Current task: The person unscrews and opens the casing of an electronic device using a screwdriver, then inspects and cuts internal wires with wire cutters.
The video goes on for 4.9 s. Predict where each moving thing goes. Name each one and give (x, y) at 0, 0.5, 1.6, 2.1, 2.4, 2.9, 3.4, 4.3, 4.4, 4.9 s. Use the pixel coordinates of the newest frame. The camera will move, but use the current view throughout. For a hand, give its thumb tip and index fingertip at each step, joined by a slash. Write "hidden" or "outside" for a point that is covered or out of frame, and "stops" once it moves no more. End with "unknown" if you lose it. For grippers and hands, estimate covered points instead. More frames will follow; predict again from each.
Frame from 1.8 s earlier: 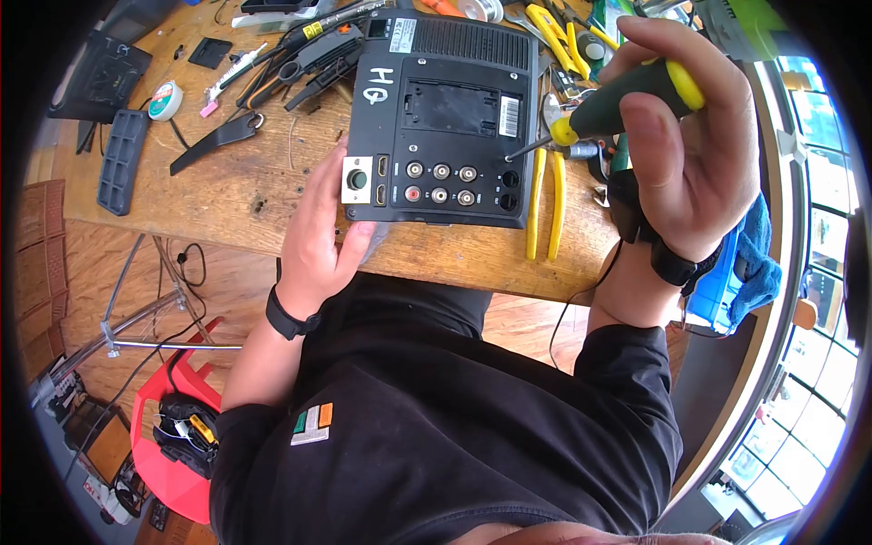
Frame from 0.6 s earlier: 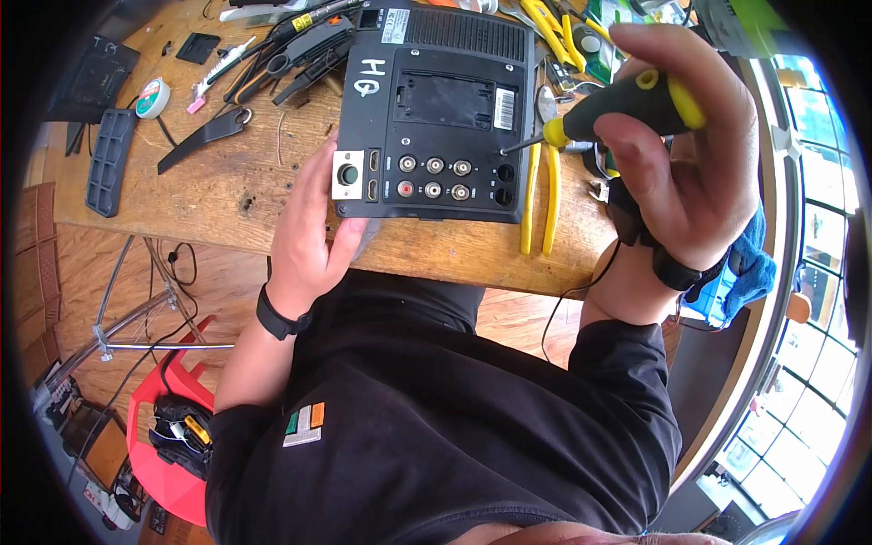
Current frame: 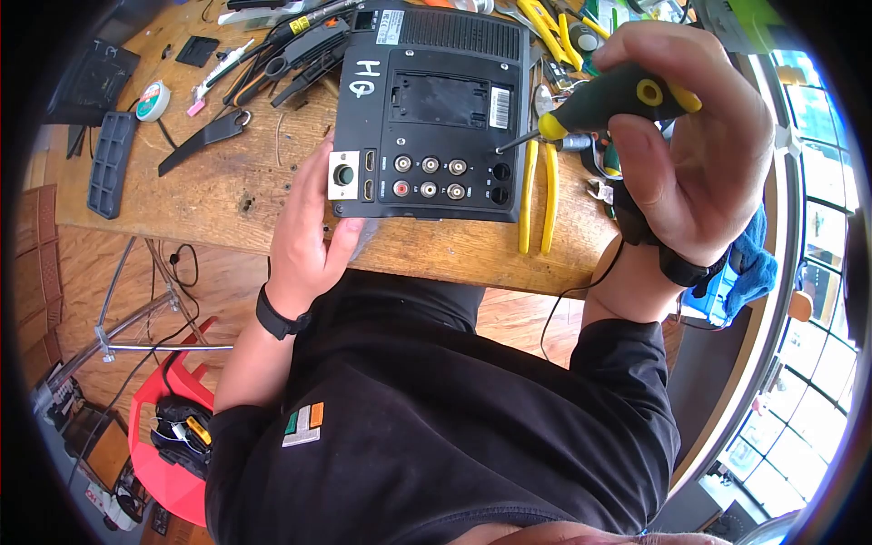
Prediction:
right hand: (623, 124)/(643, 21) (674, 146)/(654, 31) (667, 144)/(649, 44) (657, 145)/(626, 35) (662, 136)/(658, 23) (635, 140)/(618, 19) (628, 135)/(614, 28) (605, 140)/(623, 47) (602, 144)/(622, 47) (636, 133)/(678, 24)

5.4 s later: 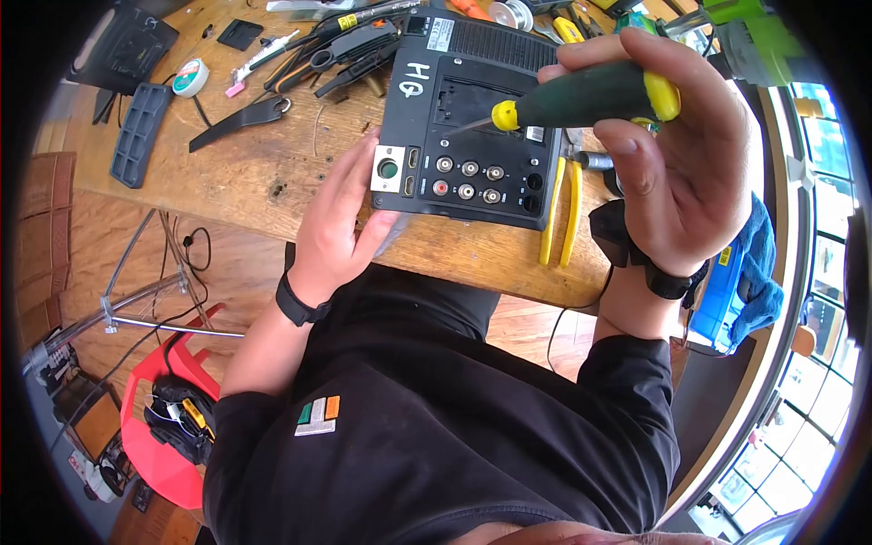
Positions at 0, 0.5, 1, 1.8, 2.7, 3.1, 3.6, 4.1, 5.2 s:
green and yellow screwdriver: (570, 101) (562, 105) (536, 88) (516, 96) (514, 83) (507, 85) (502, 89) (482, 84) (476, 84)
right hand: (616, 130)/(633, 32) (604, 129)/(612, 32) (514, 105)/(563, 9) (485, 73)/outside (489, 58)/outside (477, 69)/outside (504, 94)/outside (513, 79)/outside (448, 96)/outside

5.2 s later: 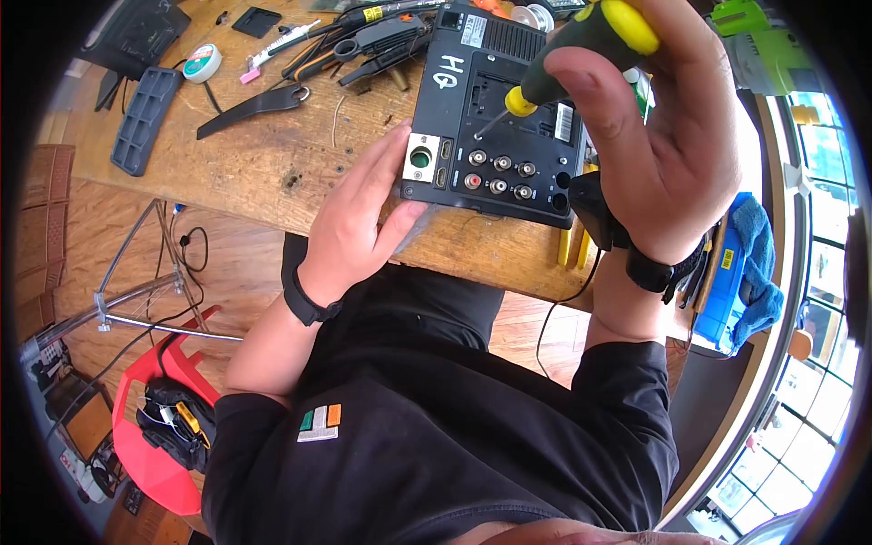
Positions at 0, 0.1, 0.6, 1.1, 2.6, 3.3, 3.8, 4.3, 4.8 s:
green and yellow screwdriver: (559, 68) (559, 69) (560, 66) (569, 64) (569, 71) (583, 78) (574, 81) (566, 75) (564, 70)
right hand: (529, 76)/outside (526, 71)/outside (548, 72)/outside (626, 42)/outside (609, 41)/outside (628, 52)/outside (581, 79)/outside (564, 84)/outside (569, 84)/outside

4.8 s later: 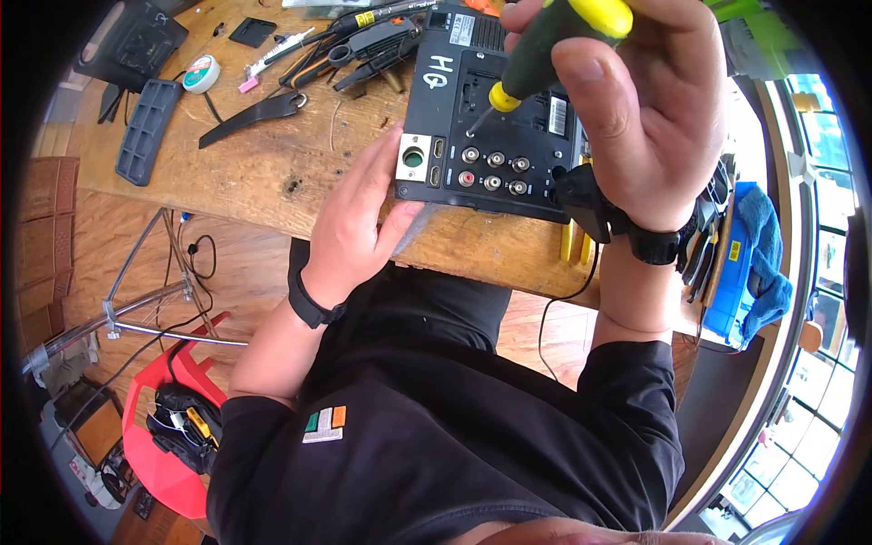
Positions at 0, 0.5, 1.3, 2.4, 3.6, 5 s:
green and yellow screwdriver: (538, 57) (531, 56) (532, 57) (539, 59) (665, 34) (655, 34)
right hand: (543, 70)/outside (528, 75)/outside (526, 80)/outside (527, 65)/outside (711, 11)/outside (689, 8)/outside

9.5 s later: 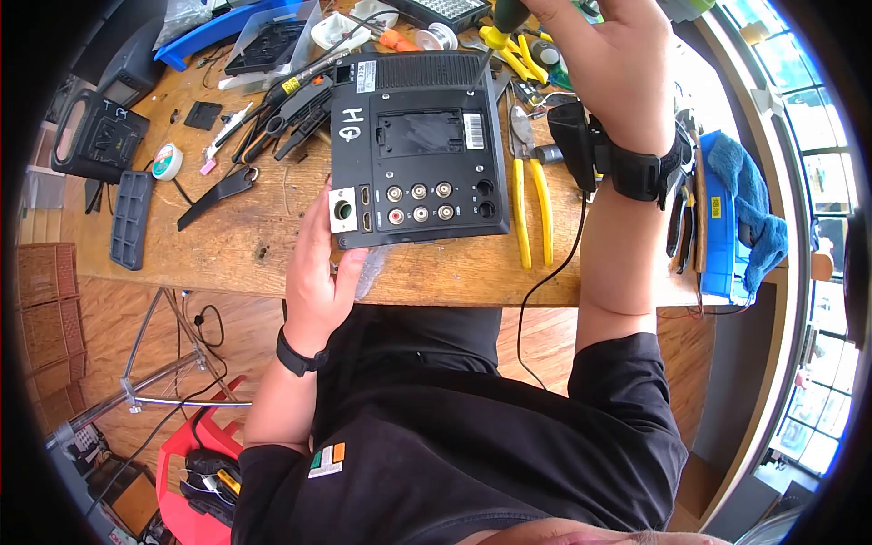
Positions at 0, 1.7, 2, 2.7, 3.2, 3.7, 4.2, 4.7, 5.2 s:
green and yellow screwdriver: (507, 18) (503, 17) (506, 19) (506, 20) (505, 20) (510, 15) (542, 1) outside (522, 11)

